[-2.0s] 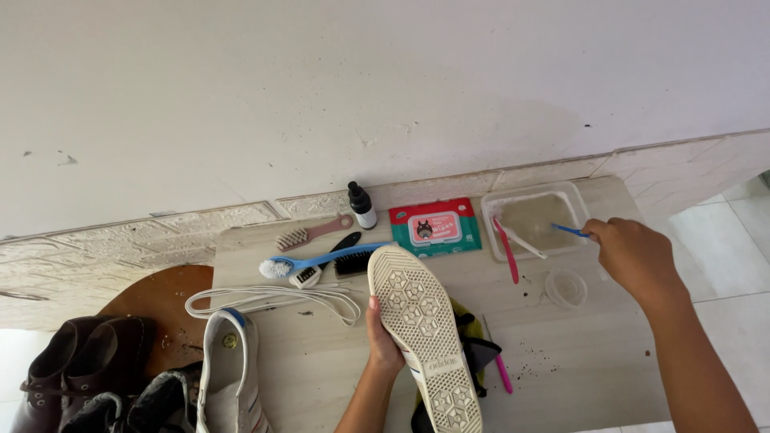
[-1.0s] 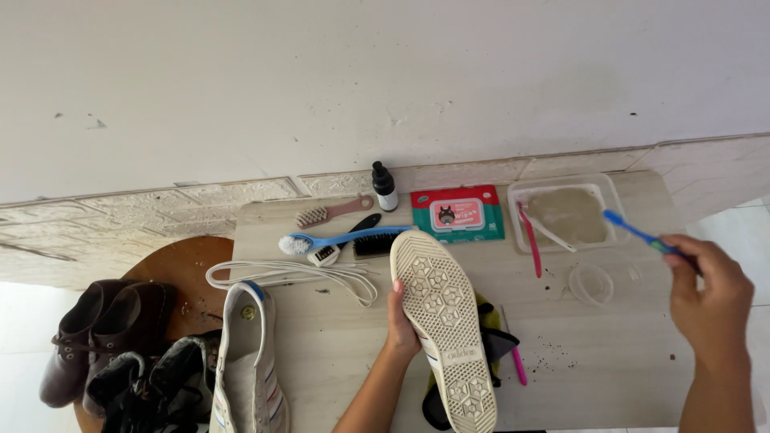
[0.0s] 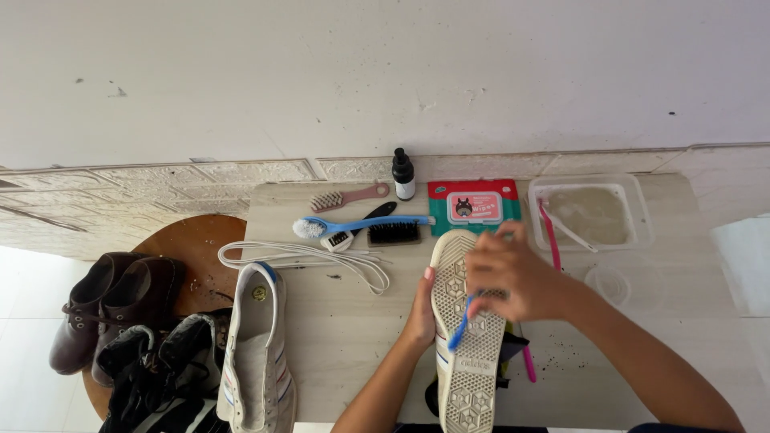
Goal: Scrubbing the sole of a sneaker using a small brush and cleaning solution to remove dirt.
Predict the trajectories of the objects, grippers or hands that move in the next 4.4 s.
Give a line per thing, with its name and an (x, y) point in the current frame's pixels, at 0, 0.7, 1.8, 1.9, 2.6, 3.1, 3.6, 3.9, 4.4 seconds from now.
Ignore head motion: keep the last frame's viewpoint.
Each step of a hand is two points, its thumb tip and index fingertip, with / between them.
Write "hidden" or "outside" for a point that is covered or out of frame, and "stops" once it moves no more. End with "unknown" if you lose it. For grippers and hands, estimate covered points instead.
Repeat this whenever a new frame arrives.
small blue toothbrush: (470, 307) (494, 312) (520, 331) (534, 322) (528, 328) (528, 321) (519, 340) stops
left hand: (428, 258)/(468, 263) (427, 264)/(466, 264) (432, 281)/(456, 267) stops
right hand: (460, 318)/(475, 296) (485, 319)/(508, 305) (518, 332)/(536, 327) (529, 321)/(546, 321) (523, 332)/(542, 328) (523, 324)/(543, 320) (514, 343)/(534, 336) (517, 345)/(540, 342) (519, 346)/(536, 341)

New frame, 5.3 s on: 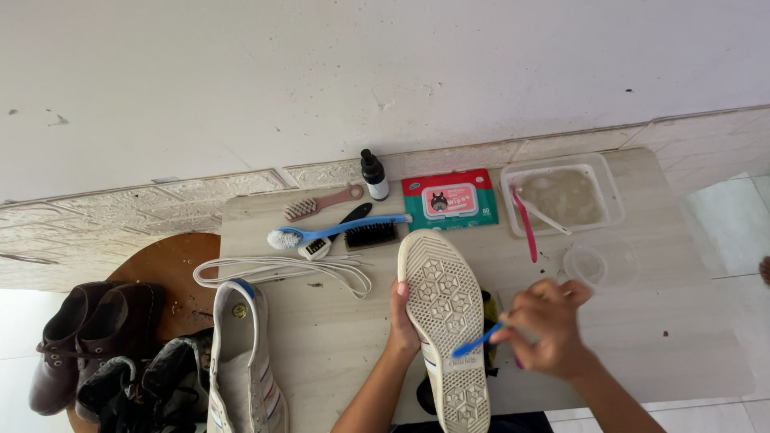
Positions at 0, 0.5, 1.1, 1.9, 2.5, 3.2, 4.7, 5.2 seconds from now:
small blue toothbrush: (496, 330) (482, 345) (497, 338) (503, 300) (504, 276) (480, 256) (493, 267) (493, 267)
left hand: (404, 283)/(430, 265) (402, 282)/(428, 266) (399, 281)/(424, 264) (398, 292)/(431, 260) (406, 302)/(440, 276) (414, 300)/(443, 272) stops
right hand: (487, 333)/(507, 330) (475, 348)/(494, 341) (494, 341)/(507, 339) (499, 304)/(513, 298) (499, 277)/(522, 270) (470, 257)/(504, 248) (491, 267)/(512, 261) (490, 258)/(510, 264)

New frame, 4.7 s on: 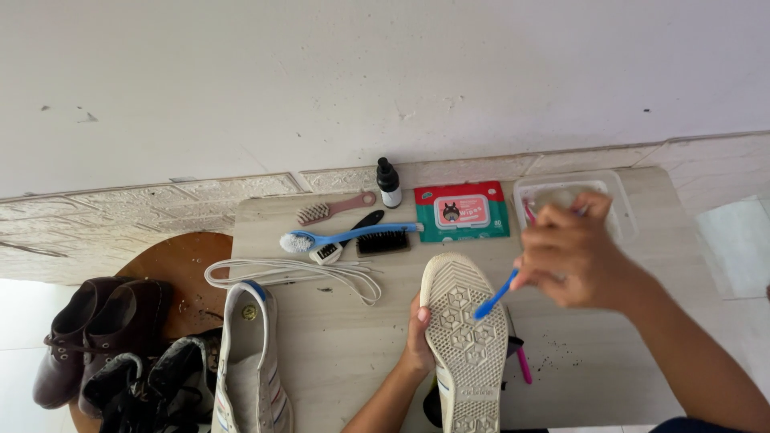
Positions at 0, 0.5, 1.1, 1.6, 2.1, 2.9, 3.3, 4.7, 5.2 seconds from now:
white sneaker with cream patterned sole: (466, 350) (468, 352) (469, 352) (469, 354) (471, 355) (471, 354) (464, 353) (497, 395) (494, 397)
small blue toothbrush: (510, 280) (510, 280) (493, 300) (504, 296) (489, 297) (489, 299) (528, 306) (528, 321) (543, 321)
left hand: (427, 309)/(456, 281) (427, 310)/(458, 279) (429, 310)/(459, 278) (414, 309)/(461, 279) (412, 310)/(463, 278) (426, 309)/(458, 279) (409, 322)/(437, 289) (435, 312)/(487, 301) (426, 318)/(479, 304)
right hand: (508, 280)/(528, 275) (507, 272)/(527, 278) (487, 297)/(519, 294) (497, 298)/(518, 294) (485, 295)/(509, 294) (481, 302)/(504, 302) (530, 306)/(540, 305) (523, 315)/(539, 331) (540, 317)/(551, 331)

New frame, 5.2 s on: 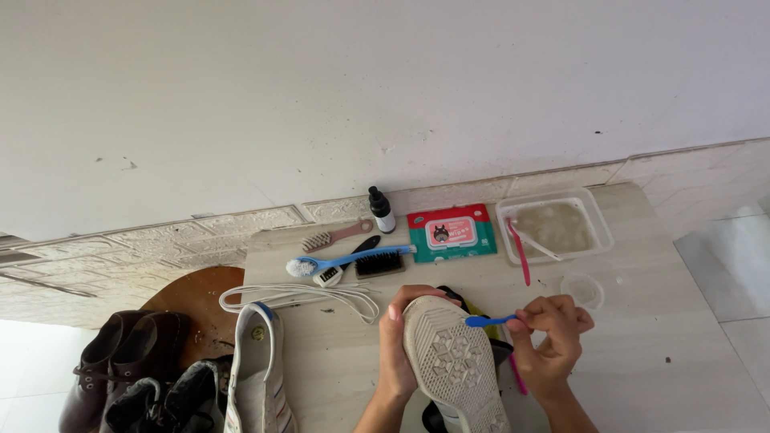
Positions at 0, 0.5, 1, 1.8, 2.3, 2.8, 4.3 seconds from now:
small blue toothbrush: (511, 319) (508, 317) (483, 315) (482, 321) (469, 339) (467, 330) (472, 328)
left hand: (394, 307)/(443, 298) (392, 311)/(440, 301) (399, 310)/(449, 301) (399, 312)/(453, 304) (395, 312)/(455, 310) (394, 308)/(453, 308) (384, 310)/(441, 305)
right hand: (508, 315)/(519, 328) (503, 312)/(516, 327) (480, 310)/(492, 325) (481, 317)/(493, 329) (464, 341)/(483, 338) (468, 326)/(480, 339) (470, 320)/(494, 340)

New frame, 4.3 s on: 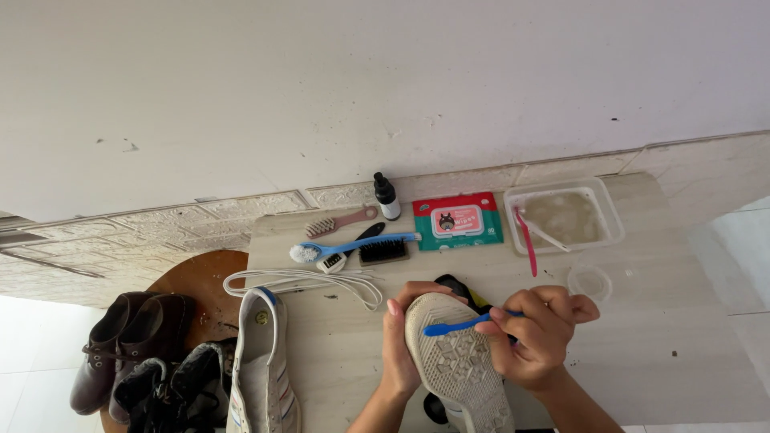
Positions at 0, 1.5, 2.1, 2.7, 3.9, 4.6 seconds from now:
white sneaker with cream patterned sole: (458, 372) (457, 364) (447, 343) (441, 342) stops
small blue toothbrush: (480, 320) (541, 316) (540, 316) (544, 303) (528, 302) (525, 304)
left hand: (390, 300)/(449, 296) (385, 292)/(443, 291) (375, 275)/(427, 265) (377, 275)/(421, 264) stops
right hand: (478, 312)/(502, 333) (541, 311)/(549, 324) (550, 316)/(551, 321) (562, 315)/(555, 307) (552, 314)/(537, 304) (547, 315)/(535, 306)

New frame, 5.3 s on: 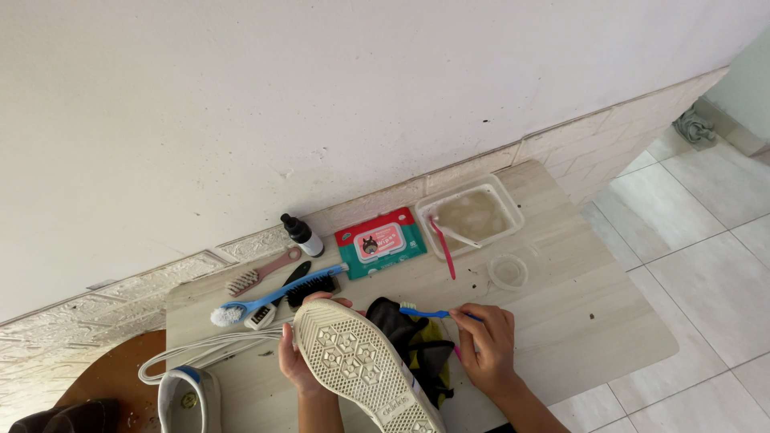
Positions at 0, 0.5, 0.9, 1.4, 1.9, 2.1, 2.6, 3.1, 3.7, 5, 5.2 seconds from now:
small blue toothbrush: (442, 314) (501, 272) (512, 210) (513, 209) (512, 208) (511, 213) (511, 219) (518, 215) (523, 212) (523, 211) (438, 308)
right hand: (463, 317)/(449, 312) (531, 282)/(521, 278) (533, 211)/(527, 211) (533, 211)/(526, 210) (530, 210)/(527, 207) (530, 216)/(524, 212) (529, 220)/(525, 217) (540, 220)/(533, 211) (546, 218)/(537, 208) (543, 219)/(541, 208) (439, 313)/(444, 296)

